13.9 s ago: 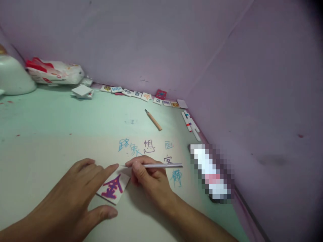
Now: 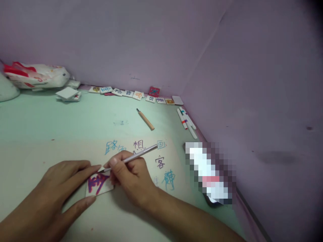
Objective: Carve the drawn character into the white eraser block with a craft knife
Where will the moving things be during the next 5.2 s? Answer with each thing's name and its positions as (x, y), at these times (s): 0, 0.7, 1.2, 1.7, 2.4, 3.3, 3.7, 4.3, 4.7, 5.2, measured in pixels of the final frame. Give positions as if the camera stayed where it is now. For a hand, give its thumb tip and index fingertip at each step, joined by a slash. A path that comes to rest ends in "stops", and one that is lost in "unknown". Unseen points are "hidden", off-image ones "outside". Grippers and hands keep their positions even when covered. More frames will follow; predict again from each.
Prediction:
white eraser block with purple character: (99, 182) (96, 186) (98, 186) (97, 191) (96, 195) stops
silver craft knife: (129, 159) (136, 156) (137, 160) (133, 158) (126, 177) (121, 183) (120, 181) stops
left hand: (90, 190)/(98, 168) (90, 197)/(99, 174) (97, 206)/(97, 175) (102, 212)/(99, 175) (99, 205)/(95, 184) (104, 207)/(92, 189) stops
right hand: (108, 159)/(106, 172) (115, 158)/(114, 173) (115, 163)/(115, 177) (111, 167)/(113, 180) (106, 182)/(99, 192) (101, 188)/(94, 197) (100, 186)/(96, 198) (101, 186)/(98, 197) (99, 185)/(96, 196) (100, 184)/(95, 195)

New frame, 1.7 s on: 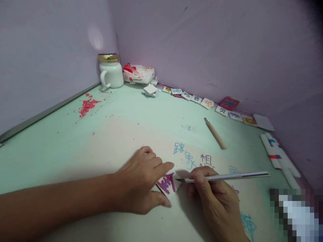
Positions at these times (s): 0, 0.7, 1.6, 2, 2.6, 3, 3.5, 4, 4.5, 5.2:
silver craft knife: (223, 177) (219, 196) (213, 199) (215, 196) (215, 195) (214, 196) (214, 194) (217, 189) (217, 189) (216, 192)
left hand: (170, 205)/(172, 170) (169, 198)/(168, 176) (171, 202)/(163, 178) stops
right hand: (192, 171)/(188, 183) (187, 184)/(182, 190) (181, 186)/(176, 191) (183, 184)/(179, 194) (184, 185)/(180, 194) (181, 183)/(177, 192) (183, 183)/(178, 190) stops

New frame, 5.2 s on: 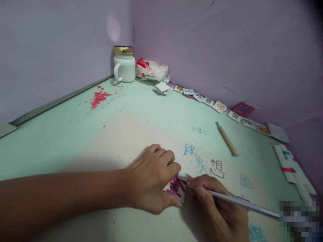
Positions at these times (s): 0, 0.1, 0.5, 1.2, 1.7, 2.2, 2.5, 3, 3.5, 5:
white eraser block with purple character: (175, 188) (175, 188) (175, 188) (175, 188) (175, 187) (175, 187) (175, 187) (180, 180) stops
silver craft knife: (235, 200) (234, 202) (240, 200) (239, 203) (241, 201) (238, 205) (241, 201) (246, 188) (246, 182) (244, 190)
left hand: (180, 205)/(172, 179) (180, 205)/(172, 180) (180, 204)/(173, 179) (180, 205)/(172, 179) (180, 205)/(173, 179) (180, 204)/(172, 179) (180, 205)/(171, 179) (169, 188)/(188, 171) (171, 188)/(182, 176) (178, 193)/(178, 174)
right hand: (197, 184)/(192, 192) (194, 185)/(190, 192) (199, 183)/(193, 193) (197, 186)/(192, 195) (198, 184)/(193, 194) (195, 186)/(191, 193) (199, 183)/(194, 192) (216, 176)/(204, 180) (211, 174)/(203, 184) (202, 176)/(198, 191)

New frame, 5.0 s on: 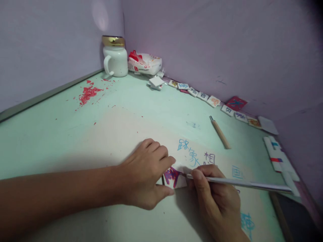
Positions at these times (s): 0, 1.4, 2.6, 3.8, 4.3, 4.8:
silver craft knife: (234, 182) (235, 197) (236, 197) (234, 189) stops
left hand: (171, 187)/(172, 169) (176, 202)/(171, 167) stops
right hand: (195, 169)/(191, 184) (191, 175)/(190, 193) (192, 175)/(189, 189) (194, 173)/(190, 188) stops

